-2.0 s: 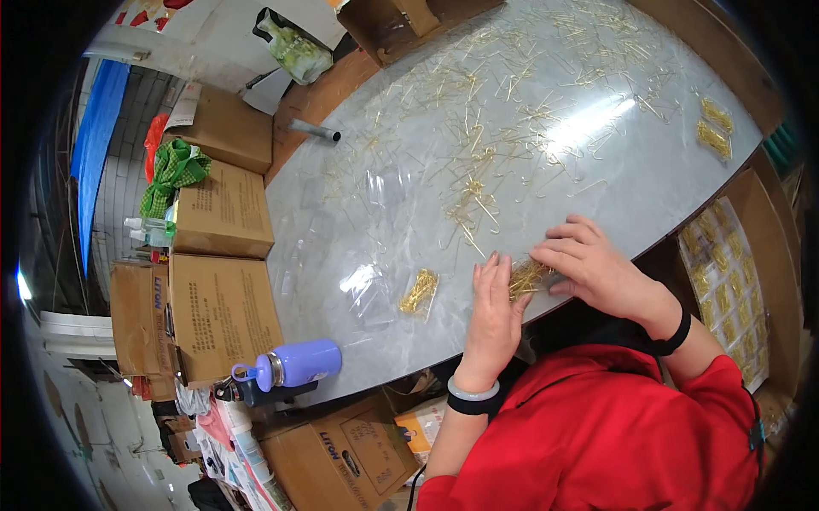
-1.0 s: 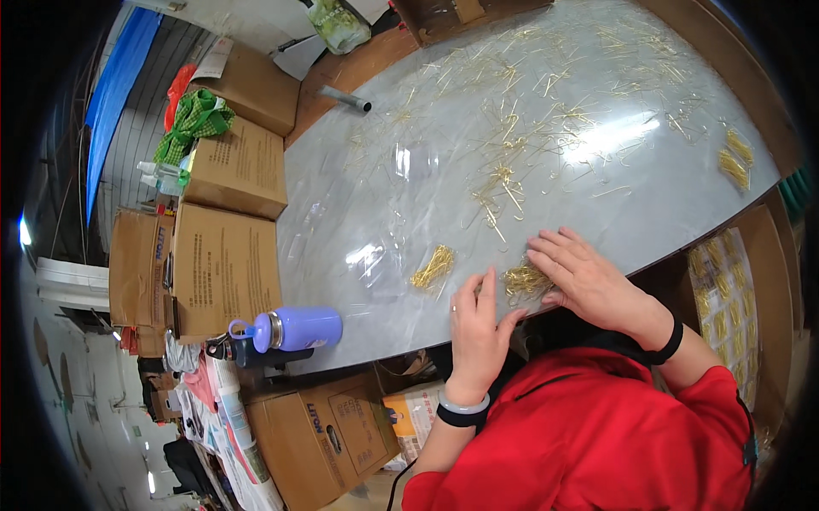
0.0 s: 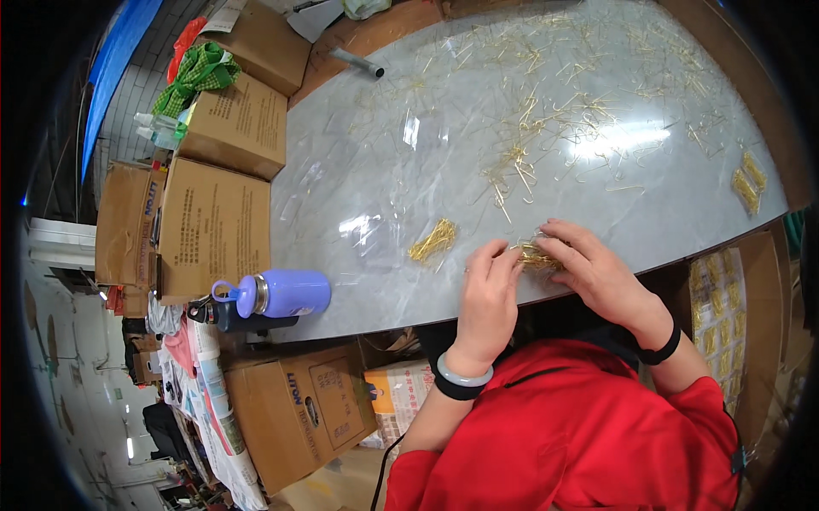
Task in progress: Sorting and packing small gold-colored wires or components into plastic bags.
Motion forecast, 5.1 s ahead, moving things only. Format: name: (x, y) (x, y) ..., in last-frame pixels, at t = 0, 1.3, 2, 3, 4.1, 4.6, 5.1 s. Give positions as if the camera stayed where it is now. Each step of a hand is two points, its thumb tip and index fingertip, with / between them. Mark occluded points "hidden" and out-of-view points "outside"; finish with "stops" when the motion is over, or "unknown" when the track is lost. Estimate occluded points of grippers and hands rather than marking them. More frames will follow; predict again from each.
clear plastic box of gold wires: (433, 240) (433, 240) (433, 240) (513, 347) (515, 267) (524, 256) (530, 260)
left hand: (518, 271)/(514, 249) (529, 277)/(529, 234) (492, 281)/(478, 251) (489, 356)/(490, 361) (500, 282)/(481, 253) (529, 278)/(508, 242) (526, 279)/(504, 242)
right hand: (558, 280)/(541, 243) (554, 277)/(545, 230) (564, 274)/(547, 245) (560, 274)/(542, 246) (541, 278)/(523, 251) (540, 307)/(535, 254) (551, 252)/(538, 235)

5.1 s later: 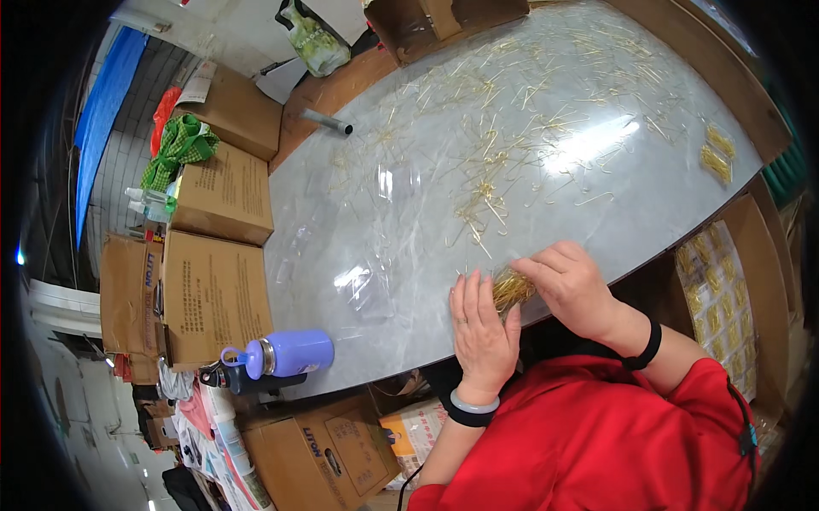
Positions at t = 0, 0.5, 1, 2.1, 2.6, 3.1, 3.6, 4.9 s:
clear plastic box of gold wires: (512, 289) (510, 289) (511, 289) (521, 276) (514, 277) (510, 283) (509, 288) (522, 275)
left hand: (514, 306)/(487, 276) (512, 307)/(491, 281) (512, 306)/(490, 280) (536, 298)/(496, 265) (538, 294)/(502, 267) (540, 307)/(473, 263) (538, 310)/(473, 265) (534, 299)/(500, 260)
right hand: (533, 276)/(517, 263) (531, 271)/(513, 246) (526, 263)/(510, 252) (557, 264)/(559, 256) (530, 249)/(530, 239) (529, 302)/(517, 249) (521, 300)/(510, 257) (557, 270)/(557, 236)

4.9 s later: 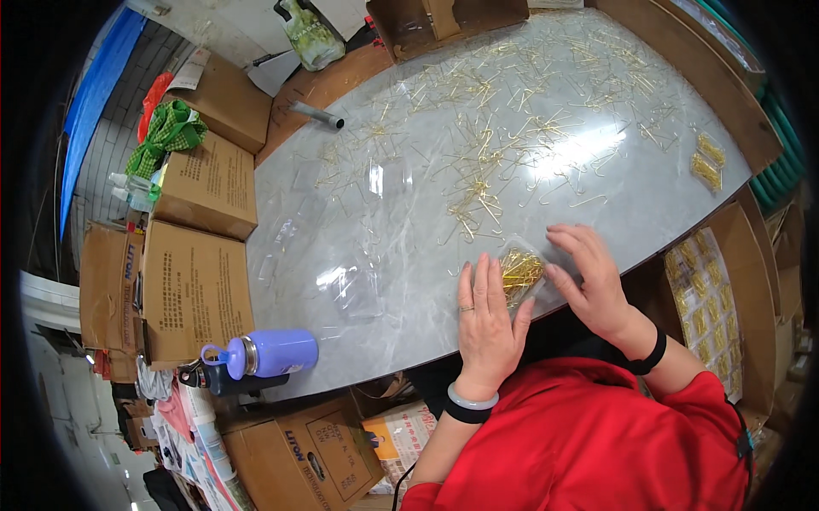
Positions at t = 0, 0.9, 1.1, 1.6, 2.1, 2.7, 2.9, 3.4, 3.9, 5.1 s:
clear plastic box of gold wires: (521, 272) (508, 280) (504, 283) (504, 282) (522, 282) (692, 176) (696, 167) (695, 176) stops
bunch of gold wires: (476, 199) (476, 199) (476, 199) (476, 199) (476, 199) (476, 199) (476, 199) (476, 199) (482, 241) (489, 263)
left hand: (527, 299)/(494, 260) (522, 308)/(468, 263) (521, 320)/(465, 262) (521, 322)/(471, 263) (512, 323)/(464, 264) (496, 321)/(450, 267) (502, 318)/(459, 266) (501, 313)/(461, 265) (508, 302)/(462, 269) (502, 313)/(452, 269)
right hand: (550, 270)/(552, 236) (518, 308)/(508, 268) (513, 307)/(508, 268) (504, 279)/(502, 253) (522, 309)/(512, 260) (668, 181)/(690, 162) (669, 171)/(691, 149) (523, 222)/(516, 162) (487, 269)/(466, 222) (511, 292)/(502, 267)

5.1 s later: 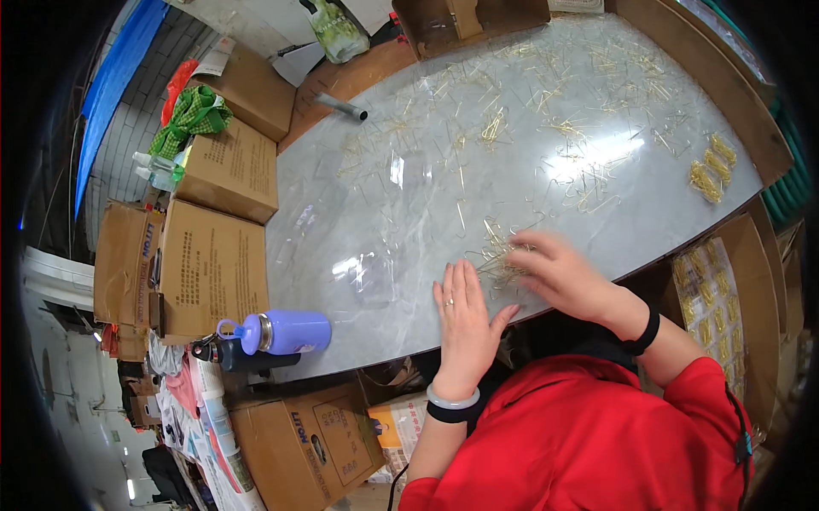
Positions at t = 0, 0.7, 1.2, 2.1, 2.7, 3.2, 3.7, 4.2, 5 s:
bunch of gold wires: (502, 255) (505, 267) (505, 277) (513, 279) (510, 284) (505, 280) (492, 290) (496, 283) (498, 276)
left hand: (512, 307)/(465, 260) (526, 302)/(499, 262) (526, 301)/(476, 253) (512, 299)/(495, 255) (515, 299)/(492, 254) (504, 298)/(482, 249) (490, 319)/(461, 255) (487, 309)/(473, 272) (474, 306)/(471, 260)
right hand: (521, 285)/(513, 260) (540, 248)/(527, 226) (539, 290)/(518, 258) (542, 293)/(513, 256) (530, 298)/(499, 265) (522, 304)/(496, 251) (517, 311)/(495, 269) (508, 300)/(492, 262) (515, 292)/(497, 257)

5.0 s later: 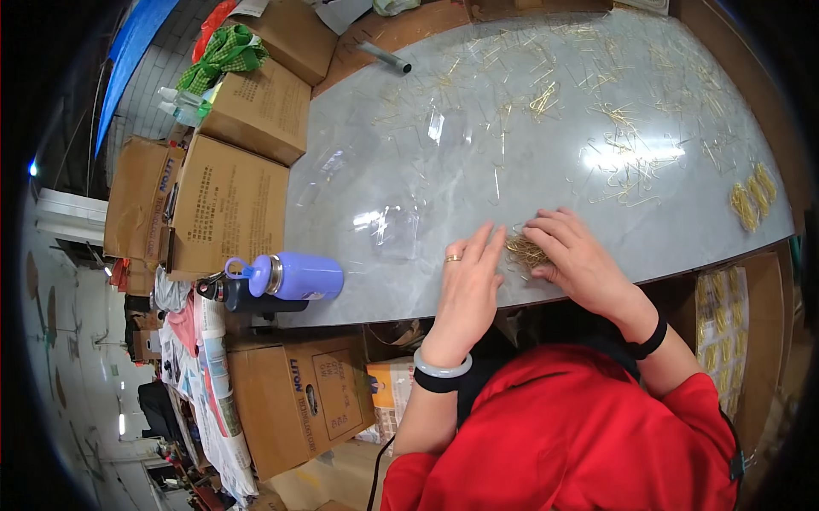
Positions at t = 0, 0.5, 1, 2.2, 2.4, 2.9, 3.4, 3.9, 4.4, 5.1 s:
bunch of gold wires: (526, 252) (533, 254) (531, 254) (561, 255) (552, 261) (553, 260) (568, 269) (563, 272) (560, 274) (554, 271)
loose cluster of gold wires: (631, 170) (631, 170) (631, 170) (631, 170) (631, 170) (631, 170) (587, 189) (575, 200) (549, 221) (541, 238)
left hand: (495, 278)/(501, 229) (526, 273)/(524, 238) (524, 273)/(522, 228) (553, 272)/(548, 237) (548, 271)/(546, 232) (549, 276)/(540, 239) (555, 282)/(556, 251) (551, 286)/(556, 253) (549, 287)/(554, 254) (552, 284)/(538, 243)
right hand: (539, 271)/(529, 232) (547, 265)/(537, 230) (544, 273)/(535, 237) (584, 272)/(572, 233) (565, 277)/(548, 225) (587, 256)/(582, 206) (585, 247)/(577, 220) (594, 241)/(597, 203) (583, 247)/(581, 227) (569, 242)/(550, 223)

